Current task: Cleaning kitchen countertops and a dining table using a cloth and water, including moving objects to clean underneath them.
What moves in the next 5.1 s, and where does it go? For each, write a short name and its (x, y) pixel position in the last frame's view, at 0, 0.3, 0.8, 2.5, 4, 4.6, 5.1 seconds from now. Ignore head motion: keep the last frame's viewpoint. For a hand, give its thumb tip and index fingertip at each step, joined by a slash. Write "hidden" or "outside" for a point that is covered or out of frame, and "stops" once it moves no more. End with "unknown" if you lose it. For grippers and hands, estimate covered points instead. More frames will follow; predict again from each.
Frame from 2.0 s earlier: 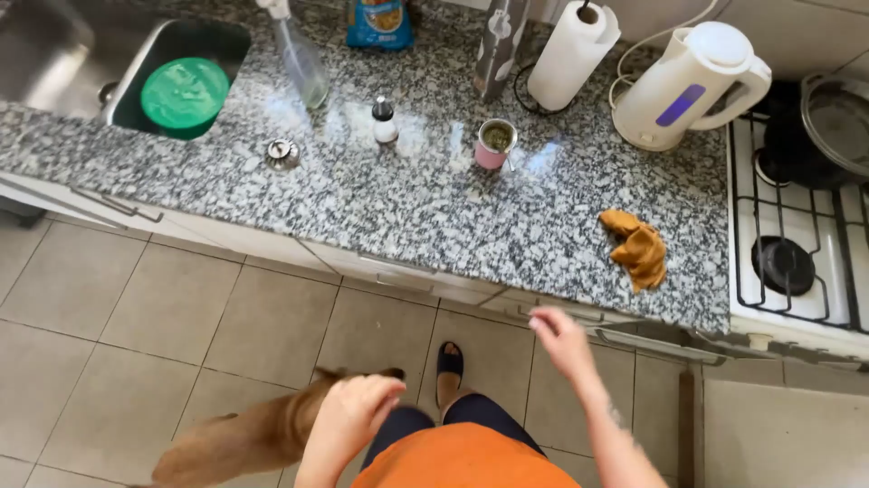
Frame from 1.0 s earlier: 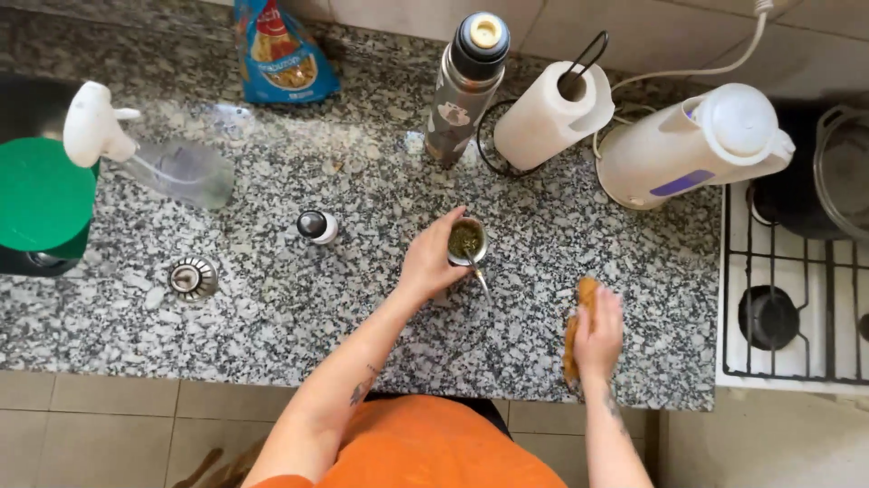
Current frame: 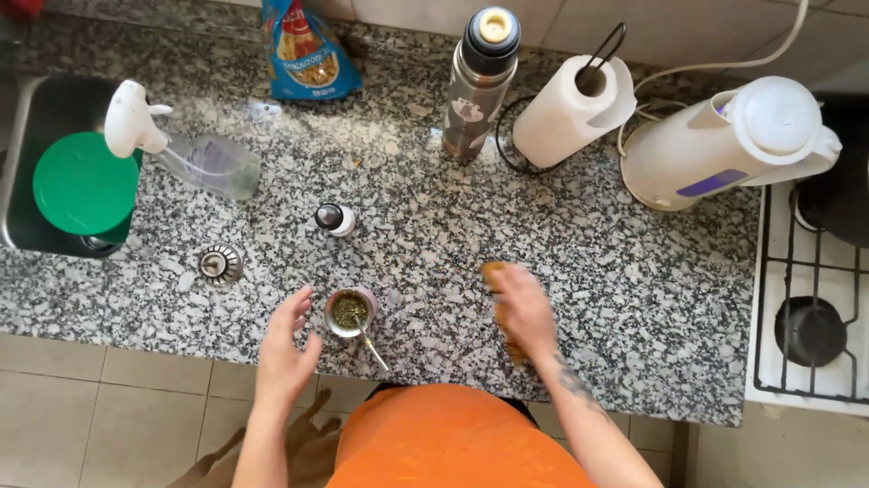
orange cleaning cloth: (504, 309) (534, 288) (465, 179) (505, 337) (574, 372) (644, 333) (427, 279)
steel thermos with stickers: (477, 88) (477, 88) (407, 85) (277, 267) (456, 121) (476, 89) (476, 89)
left hand: (315, 333)/(310, 288) (452, 187)/(399, 117) (453, 81)/(396, 17) (331, 262)/(253, 200) (486, 147)/(436, 95) (369, 218)/(384, 188) (383, 321)/(338, 284)
right hand: (499, 296)/(487, 271) (534, 262)/(539, 242) (460, 159)/(475, 135) (504, 328)/(498, 299) (585, 353)/(575, 337) (670, 304)/(677, 290) (424, 255)/(407, 245)

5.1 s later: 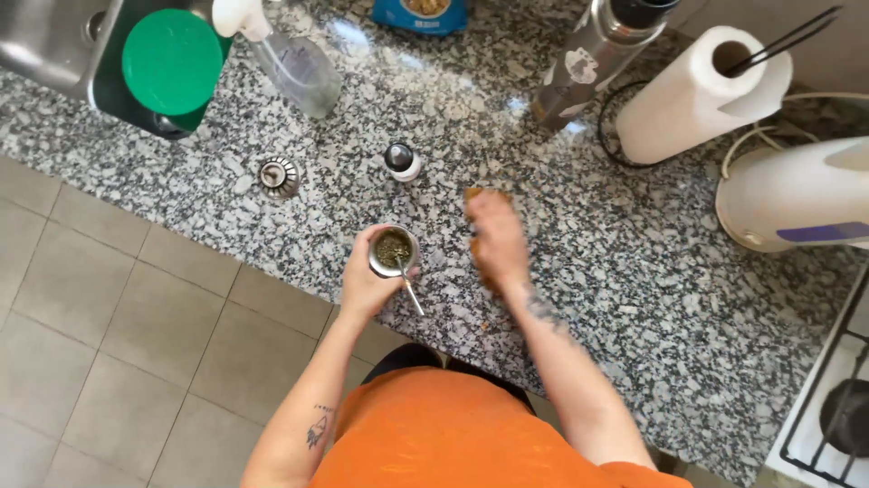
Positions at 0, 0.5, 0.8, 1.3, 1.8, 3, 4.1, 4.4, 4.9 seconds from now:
orange cleaning cloth: (479, 239) (724, 396) (654, 396) (452, 220) (299, 201) (671, 386) (151, 137) (151, 184) (454, 287)
pink mate cup with metal straw: (392, 251) (563, 217) (576, 216) stops
small salt shaker with dark cap: (402, 161) (402, 161) (402, 161) (355, 156) (173, 240) (565, 149) stops
round metal sink strainer: (278, 176) (278, 176) (278, 176) (278, 176) (278, 176) (278, 176) (82, 272) (101, 265) hidden
left hand: (425, 267)/(389, 219) (576, 250)/(577, 202) (531, 229)/(522, 177) (359, 161)/(338, 133) (172, 249)/(143, 221) (460, 204)/(464, 181) (9, 251)/(30, 255) (45, 233)/(57, 237) (193, 63)/(184, 15)
right hand: (481, 214)/(467, 199) (757, 379)/(763, 372) (678, 389)/(690, 375) (457, 200)/(460, 178) (295, 189)/(279, 175) (702, 379)/(715, 373) (157, 130)/(141, 95) (155, 150)/(151, 140) (462, 280)/(486, 275)

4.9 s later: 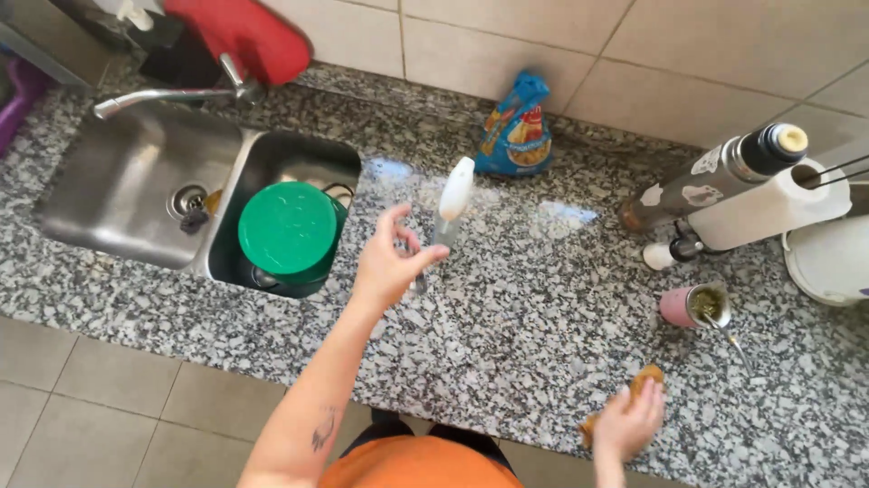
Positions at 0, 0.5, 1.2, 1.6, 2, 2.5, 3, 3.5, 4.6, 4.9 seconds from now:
orange cleaning cloth: (622, 400) (504, 242) (353, 214) (382, 283) (476, 252) (320, 335) (186, 313) (109, 247) (304, 358) (150, 315)
round metal sink strainer: hidden hidden (240, 402) (248, 471) outside outside outside hidden outside outside
clear spray bottle with white trigger: (449, 217) (421, 219) (256, 351) (261, 406) outside outside outside outside outside outside
left hand: (447, 253)/(412, 212) (427, 232)/(405, 223) (247, 360)/(244, 330) (252, 425)/(242, 389) outside outside outside outside outside outside
right hand: (631, 391)/(650, 382) (493, 233)/(511, 213) (352, 221)/(339, 201) (385, 257)/(377, 255) (479, 242)/(474, 227) (314, 326)/(320, 305) (177, 309)/(192, 289) (107, 213)/(107, 210) (309, 362)/(315, 342) (154, 314)/(153, 293)

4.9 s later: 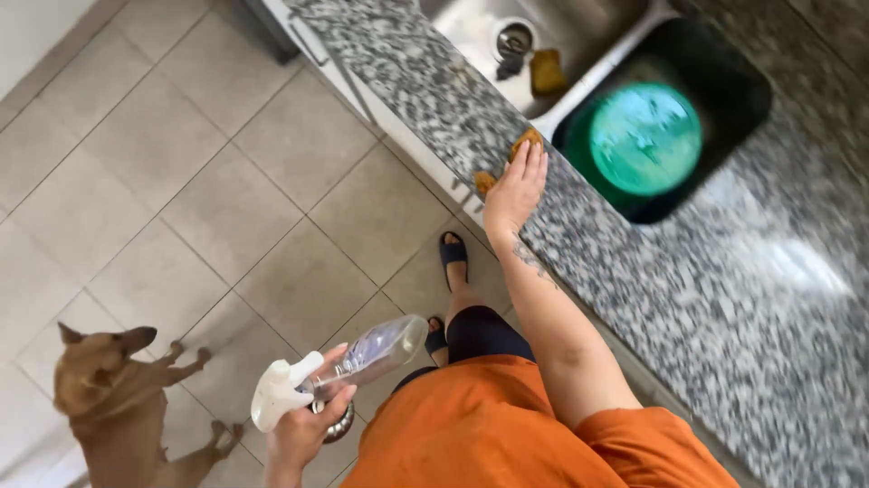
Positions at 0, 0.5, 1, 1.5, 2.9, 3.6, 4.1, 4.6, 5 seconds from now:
orange cleaning cloth: (509, 160) (481, 170) (404, 92) (408, 72) outside (491, 136) (525, 141) (490, 74) (490, 74)
round metal sink strainer: (337, 420) (303, 245) (292, 121) hidden hidden hidden (349, 25) outside outside
clear spray bottle with white trigger: (353, 363) (335, 263) (339, 184) (220, 62) outside (325, 74) (394, 80) (576, 160) outside
left hand: (351, 386)/(342, 350) (329, 250)/(311, 220) (326, 149)/(317, 117) outside outside (305, 38)/(330, 16) (382, 63)/(406, 30) (510, 15)/outside outside
right hand: (513, 162)/(529, 142) (489, 125)/(464, 102) (421, 26)/(375, 17) (337, 10)/outside outside (462, 60)/(479, 39) (511, 44)/(545, 14) (547, 87)/(598, 80) (846, 110)/outside

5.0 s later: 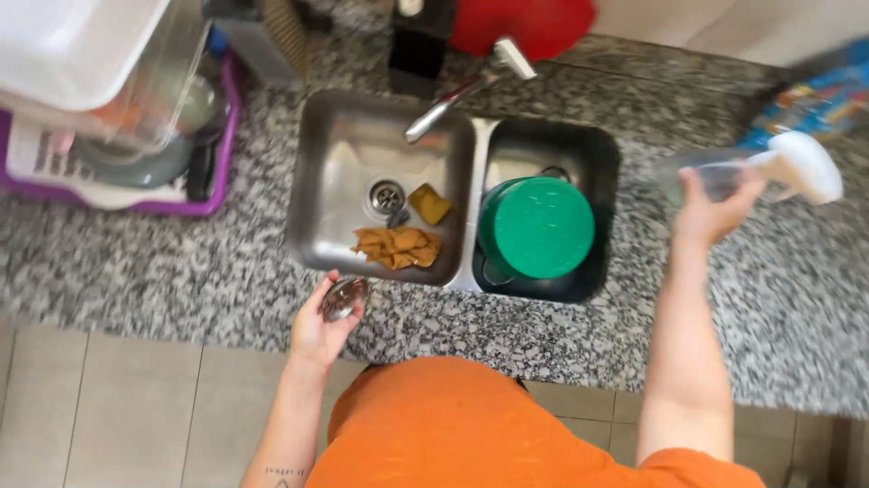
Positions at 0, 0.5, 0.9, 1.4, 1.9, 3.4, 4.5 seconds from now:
orange cleaning cloth: (398, 247) (398, 247) (398, 247) (402, 258) (406, 262) (408, 116) (365, 213)
round metal sink strainer: (345, 298) (356, 259) (420, 229) (385, 197) stops
clear spray bottle with white trigger: (740, 174) (709, 141) stops
chrome faucet lever handle: (515, 58) (515, 58) (515, 58) (515, 58) (515, 58) (515, 58) (498, 48)
left hand: (331, 281)/(336, 277) (335, 239)/(351, 238) (410, 200)/(408, 208) (425, 264)/(420, 257) (398, 263)/(401, 257) (366, 15)/outside (534, 62)/(520, 47)
right hand: (684, 171)/(736, 170) (685, 156)/(724, 160) (424, 217)/(423, 207) (400, 187)/(401, 182) (395, 188)/(397, 185) (405, 23)/(420, 28) (381, 167)/(378, 178)

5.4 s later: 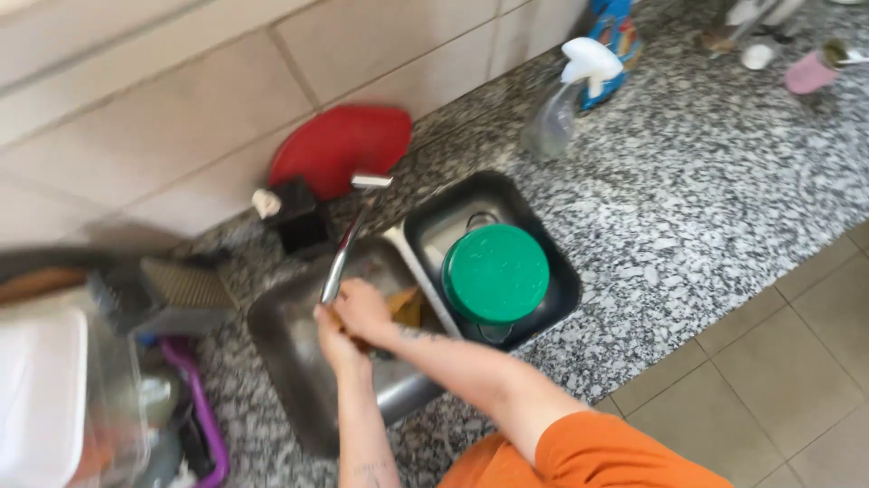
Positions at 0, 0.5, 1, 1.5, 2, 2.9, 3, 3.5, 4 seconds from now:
orange cleaning cloth: (361, 339) (372, 353) (378, 305) (383, 262) (383, 307) (404, 348) (388, 320) (286, 288) hidden
gray steel wool scrubber: (368, 356) (368, 356) (368, 356) (368, 356) (355, 341) (270, 412) (272, 415) (255, 414) (266, 420)
left hand: (310, 307)/(314, 308) (321, 305)/(331, 305) (320, 304)/(336, 311) (426, 346)/(421, 324) (391, 365)/(378, 349) (326, 428)/(323, 426) (327, 428)/(324, 427) (316, 426)/(310, 428) (322, 426)/(317, 427)
right hand: (320, 294)/(328, 303) (362, 289)/(364, 298) (333, 303)/(342, 306) (368, 280)/(358, 275) (398, 313)/(388, 309) (407, 340)/(398, 330) (390, 313)/(379, 292) (306, 301)/(299, 299) (433, 366)/(438, 361)

